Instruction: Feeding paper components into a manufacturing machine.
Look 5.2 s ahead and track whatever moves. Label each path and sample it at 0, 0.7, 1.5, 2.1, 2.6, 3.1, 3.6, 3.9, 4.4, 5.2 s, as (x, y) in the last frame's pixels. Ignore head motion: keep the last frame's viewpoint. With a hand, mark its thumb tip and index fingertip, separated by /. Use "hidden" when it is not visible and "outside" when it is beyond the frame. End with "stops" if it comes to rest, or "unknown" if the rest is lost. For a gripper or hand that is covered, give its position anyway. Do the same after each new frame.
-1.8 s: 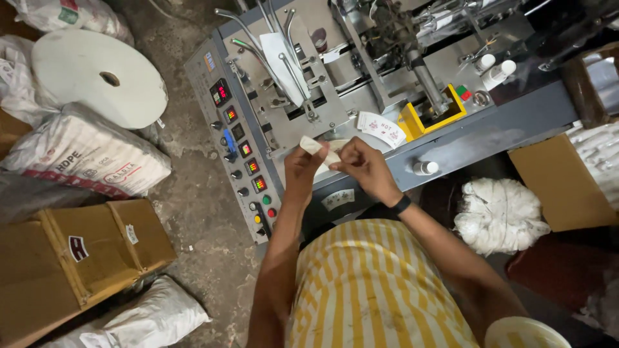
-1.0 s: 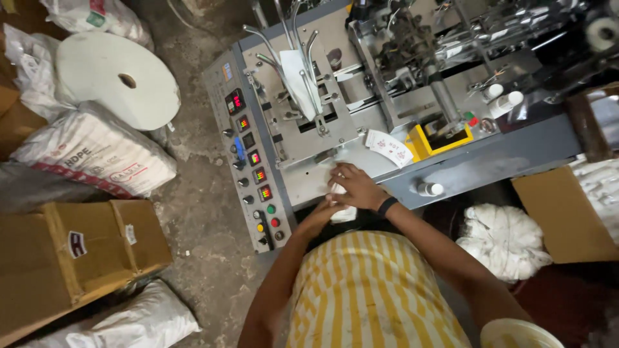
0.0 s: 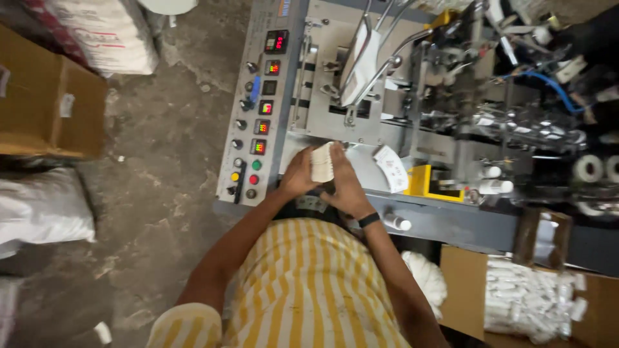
stack of white paper cup blanks: (322, 163) (308, 173) (336, 176) (335, 166) (324, 168) (332, 172) (332, 180) (394, 82) (354, 70) (368, 59)
left hand: (325, 180)/(314, 145) (315, 176)/(313, 151) (321, 180)/(333, 156) (336, 180)/(333, 150) (327, 176)/(318, 147) (320, 176)/(320, 151) (325, 188)/(330, 158) (358, 125)/(354, 79) (341, 129)/(330, 120) (358, 105)/(350, 100)
right hand: (323, 188)/(333, 145) (293, 183)/(313, 151) (342, 193)/(346, 162) (336, 185)/(328, 170) (317, 173)/(333, 142) (322, 229)/(331, 200) (341, 196)/(346, 168) (387, 131)/(436, 107) (379, 126)/(404, 99) (398, 178)/(409, 165)

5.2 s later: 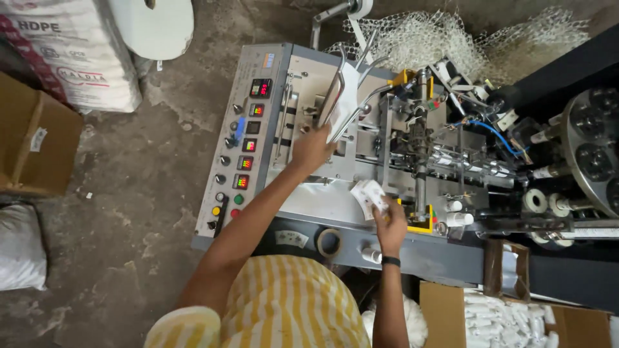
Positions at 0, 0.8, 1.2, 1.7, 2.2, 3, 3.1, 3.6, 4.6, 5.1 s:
small bunch of printed paper cup blanks: (372, 195) (340, 182) (333, 186) (315, 208) (321, 207) hidden hidden hidden hidden hidden
small bunch of printed paper cup blanks: hidden hidden hidden hidden (371, 200) (333, 194) (334, 191) (328, 185) (335, 211) hidden
small bunch of printed paper cup blanks: hidden hidden hidden hidden hidden hidden hidden hidden (367, 193) (338, 184)
left hand: (336, 143)/(329, 138) (326, 135)/(337, 170) (316, 137)/(324, 170) (290, 202)/(288, 191) (309, 214)/(307, 193) (320, 165)/(330, 178) (314, 158)/(328, 177) (306, 140)/(323, 170) (341, 201)/(343, 190) (329, 143)/(332, 176)
right hand: (373, 209)/(382, 197) (336, 198)/(352, 187) (332, 200)/(339, 198) (344, 222)/(352, 212) (366, 218)/(374, 208) (330, 226)/(342, 194) (329, 223)/(339, 191) (329, 204)/(341, 199) (368, 219)/(376, 202) (338, 210)/(346, 202)

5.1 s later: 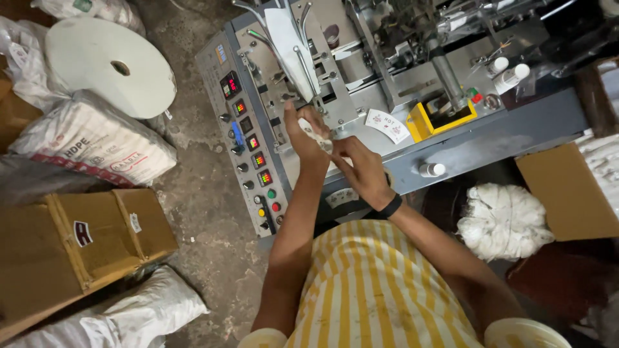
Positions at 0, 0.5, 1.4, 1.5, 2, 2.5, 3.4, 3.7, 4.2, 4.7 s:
small bunch of printed paper cup blanks: (317, 137) (339, 160) hidden hidden hidden hidden hidden hidden hidden hidden
small bunch of printed paper cup blanks: hidden hidden (322, 141) (322, 142) (335, 157) (341, 154) hidden hidden hidden hidden
small bunch of printed paper cup blanks: hidden hidden hidden hidden hidden (384, 125) (316, 143) (340, 154) stops
left hand: (284, 104)/(309, 132) (337, 170)/(331, 157) (299, 115)/(317, 123) (288, 113)/(309, 129) (333, 156)/(328, 148) (333, 169)/(332, 147) (276, 108)/(297, 132) (334, 168)/(330, 153) (329, 168)/(329, 153) (343, 160)/(333, 140)
right hand: (333, 161)/(334, 150) (354, 164)/(351, 147) (336, 175)/(326, 144) (332, 167)/(330, 149) (350, 162)/(345, 147) (387, 137)/(391, 123) (328, 159)/(329, 146) (350, 150)/(350, 136) (381, 142)/(388, 123) (383, 137)/(384, 124)

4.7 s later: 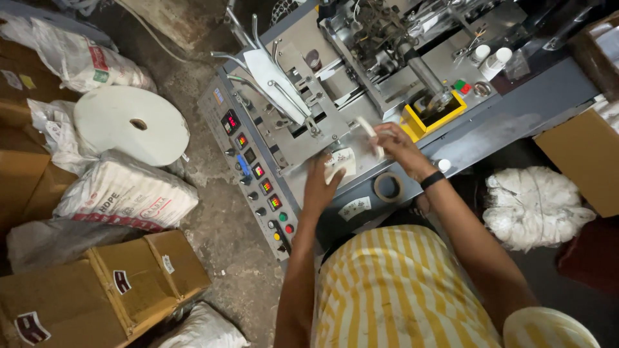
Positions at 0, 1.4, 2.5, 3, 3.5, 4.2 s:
pile of printed fan-shaped paper cup blanks: (369, 135) (334, 169) (324, 168) (309, 180) (282, 161) (345, 194)
left hand: (342, 172)/(330, 155) (331, 157)/(320, 143) (334, 166)/(298, 146) (282, 165)/(300, 164) (241, 128)/(278, 150) (354, 200)/(343, 202)
right hand: (377, 143)/(376, 131) (343, 196)/(335, 159) (346, 185)/(336, 165) (326, 203)/(308, 176) (318, 167)/(317, 164) (335, 185)/(334, 167)

